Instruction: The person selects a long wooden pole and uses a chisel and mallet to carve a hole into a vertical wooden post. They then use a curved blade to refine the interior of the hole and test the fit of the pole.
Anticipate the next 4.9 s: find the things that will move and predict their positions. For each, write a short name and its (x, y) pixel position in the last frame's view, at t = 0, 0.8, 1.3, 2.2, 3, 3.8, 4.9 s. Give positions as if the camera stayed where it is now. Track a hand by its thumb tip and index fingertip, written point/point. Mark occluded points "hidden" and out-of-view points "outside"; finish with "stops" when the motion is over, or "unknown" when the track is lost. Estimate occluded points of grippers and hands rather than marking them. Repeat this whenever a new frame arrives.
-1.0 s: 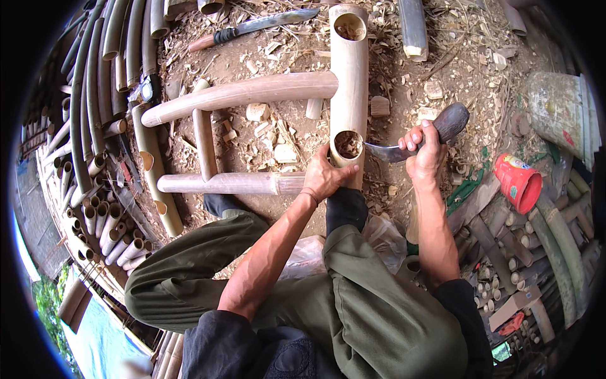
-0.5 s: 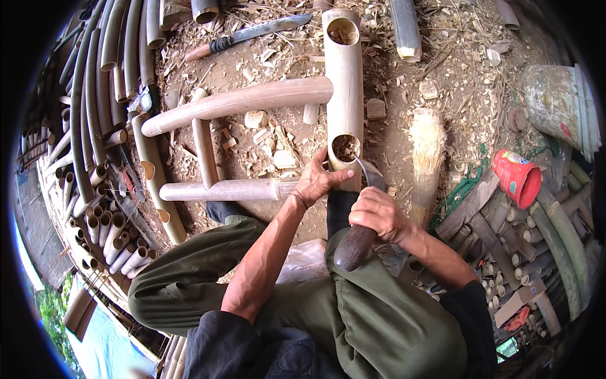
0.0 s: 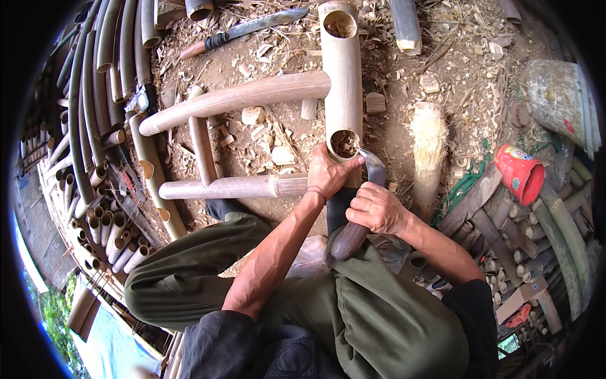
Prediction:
curved knife with dark handle: (363, 210) (358, 214) (353, 220) (406, 122) (466, 77) (462, 72) (462, 72)
long dark gray bamboo pole: (405, 23) (405, 23) (405, 23) (405, 23) (405, 23) outside hidden
left hand: (363, 161)/(340, 149) (334, 167)/(333, 144) (329, 159)/(327, 143) (334, 152)/(325, 146) (311, 146)/(301, 143) (297, 46)/(302, 67) unknown
right hand: (356, 220)/(356, 215) (346, 220)/(341, 215) (337, 218)/(334, 211) (367, 97)/(368, 96) (449, 42)/(460, 38) (474, 47)/(443, 45) (379, 340)/(392, 300)

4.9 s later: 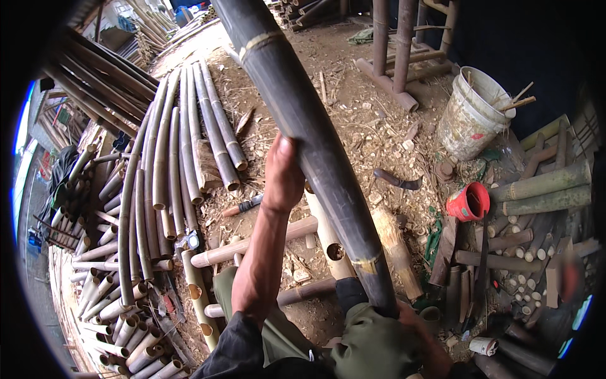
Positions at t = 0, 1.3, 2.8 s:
long dark gray bamboo pole: (308, 133) (374, 152) (268, 215)
left hand: (285, 139)/(312, 122) (311, 278)/(250, 175) (302, 240)/(293, 208)
right hand: (382, 323)/(381, 302) (343, 245)/(339, 217) (302, 213)/(321, 158)

